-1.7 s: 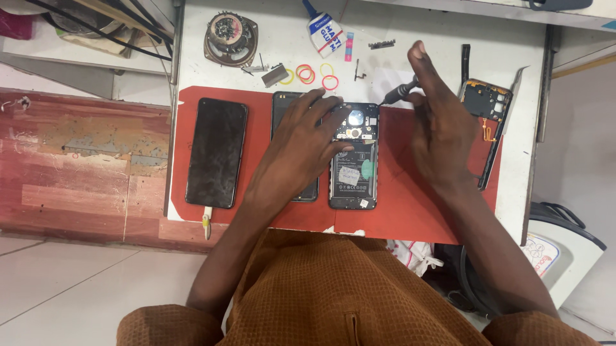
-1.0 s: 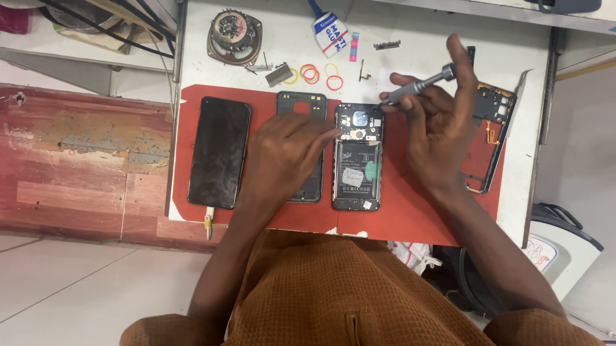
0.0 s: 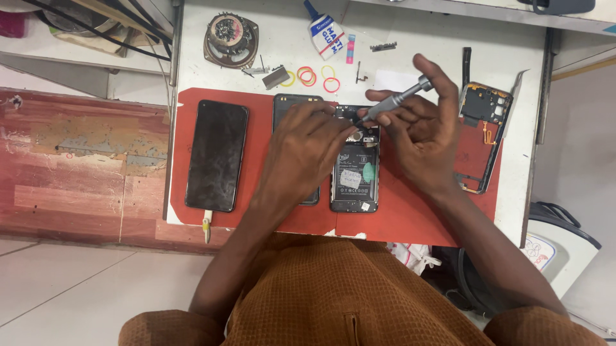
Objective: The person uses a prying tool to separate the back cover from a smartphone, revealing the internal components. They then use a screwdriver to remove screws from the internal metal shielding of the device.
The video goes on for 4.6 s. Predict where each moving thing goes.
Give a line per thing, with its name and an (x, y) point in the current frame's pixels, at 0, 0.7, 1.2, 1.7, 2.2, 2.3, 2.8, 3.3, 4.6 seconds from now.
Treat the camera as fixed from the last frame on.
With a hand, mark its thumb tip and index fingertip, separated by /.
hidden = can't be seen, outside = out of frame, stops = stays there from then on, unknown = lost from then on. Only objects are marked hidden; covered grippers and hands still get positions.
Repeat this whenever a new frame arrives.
silver precision screwdriver: (392, 103) (416, 84) (406, 88) (391, 97) (397, 92) (396, 93) (397, 95) (390, 95) (374, 83)
left hand: (350, 135)/(346, 122) (331, 139)/(322, 135) (314, 162)/(302, 156) (325, 145)/(316, 137) (346, 151)/(343, 116) (347, 153)/(344, 118) (348, 152)/(345, 116) (349, 132)/(345, 118) (319, 148)/(305, 143)
right hand: (388, 109)/(426, 64) (407, 91)/(450, 50) (402, 93)/(428, 55) (388, 101)/(392, 77) (421, 89)/(403, 65) (410, 92)/(403, 60) (418, 98)/(409, 60) (389, 106)/(416, 53) (369, 90)/(381, 49)

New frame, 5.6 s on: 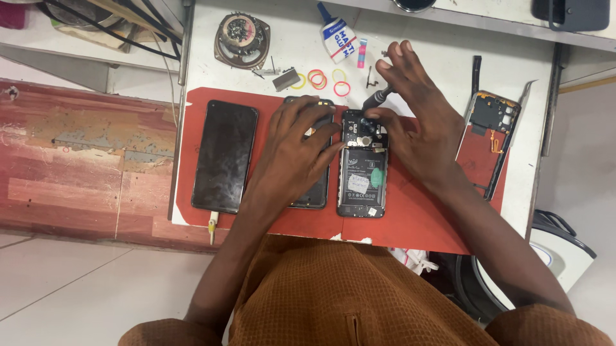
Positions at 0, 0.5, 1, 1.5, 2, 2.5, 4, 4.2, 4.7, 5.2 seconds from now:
silver precision screwdriver: (378, 97) (375, 96) (392, 89) (377, 88) (362, 99) (358, 98) (377, 87) (369, 97) (428, 62) (410, 87)
left hand: (340, 148)/(334, 132) (336, 141)/(331, 122) (337, 133)/(331, 124) (318, 157)/(303, 154) (317, 154)/(306, 148) (330, 152)/(319, 142) (334, 144)/(324, 121) (340, 138)/(332, 119) (308, 156)/(298, 149) (346, 150)/(347, 123)
right hand: (375, 104)/(383, 62) (376, 103)/(379, 60) (391, 96)/(425, 50) (378, 94)/(398, 52) (358, 106)/(365, 73) (375, 99)/(356, 68) (375, 92)/(402, 46) (371, 104)/(398, 53) (429, 60)/(466, 21) (406, 82)/(422, 41)

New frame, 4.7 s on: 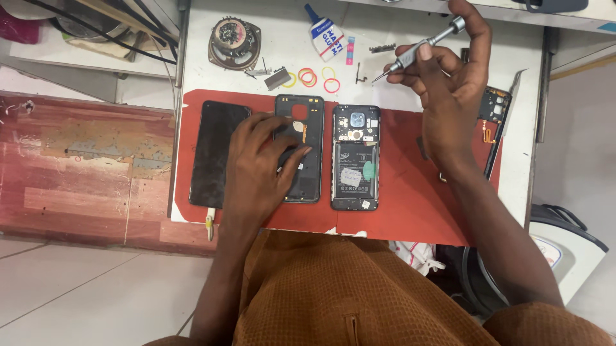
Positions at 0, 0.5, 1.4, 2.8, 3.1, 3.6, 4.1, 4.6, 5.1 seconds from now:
silver precision screwdriver: (419, 52) (401, 78) (400, 115) hidden (424, 129) stops
black and silver motherboard shield cover: (356, 124) (356, 124) (360, 112) (328, 155) (331, 158) (332, 122) (296, 120) (300, 120) (304, 117)
left hand: (305, 151)/(295, 145) (342, 144)/(342, 117) (321, 119)/(333, 96) (301, 130)/(327, 101) (307, 132)/(332, 105) (340, 150)/(321, 94) (273, 141)/(295, 91) (276, 135)/(297, 101) (363, 218)/(375, 168)
right hand: (420, 49)/(457, 10) (398, 73)/(413, 32) (391, 103)/(385, 84) (348, 140)/(338, 124) (344, 152)/(335, 141) (347, 130)/(344, 118) (359, 115)/(361, 108) (364, 122)/(366, 104) (370, 165)/(367, 107)

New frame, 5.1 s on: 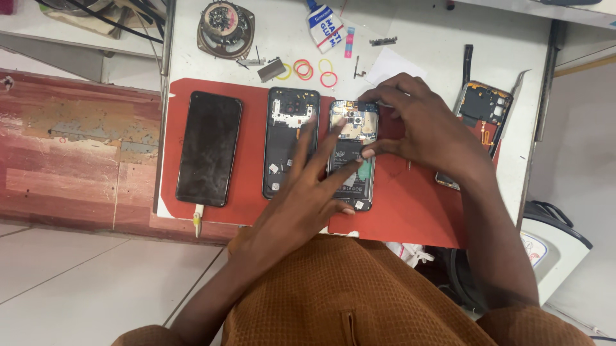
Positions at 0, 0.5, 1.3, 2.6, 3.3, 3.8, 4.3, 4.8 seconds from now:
opened smartphone with exposed battery: (352, 155) (367, 154) (361, 160) (366, 160) (365, 160) (368, 158) (366, 160) (359, 162)
left hand: (355, 213)/(369, 162) (361, 215)/(369, 154) (369, 165)/(373, 149) (377, 157)/(375, 147) (368, 148)/(373, 144) (372, 148)/(372, 134) (364, 152)/(378, 141) (361, 148)/(371, 148)
right hand: (365, 159)/(363, 98) (382, 166)/(388, 98) (362, 184)/(392, 104) (368, 181)/(395, 107) (389, 164)/(387, 115) (395, 143)/(389, 118) (398, 143)/(391, 129) (417, 130)/(436, 110)

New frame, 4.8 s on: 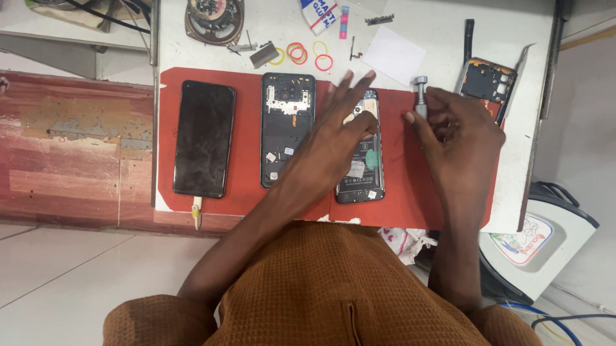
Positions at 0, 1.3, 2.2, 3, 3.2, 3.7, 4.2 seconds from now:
silver precision screwdriver: (421, 107) (415, 69) (407, 73) (409, 74) (408, 75) (406, 74) (391, 74)
left hand: (355, 134)/(365, 134) (352, 152)/(366, 130) (338, 145)/(365, 127) (332, 148)/(365, 136) (335, 148)/(365, 134) (347, 150)/(366, 133) (341, 150)/(363, 134)
right hand: (412, 114)/(431, 92) (413, 75)/(450, 29) (401, 77)/(434, 31) (404, 79)/(436, 34) (406, 78)/(437, 34) (405, 78)/(431, 36) (388, 83)/(389, 50)

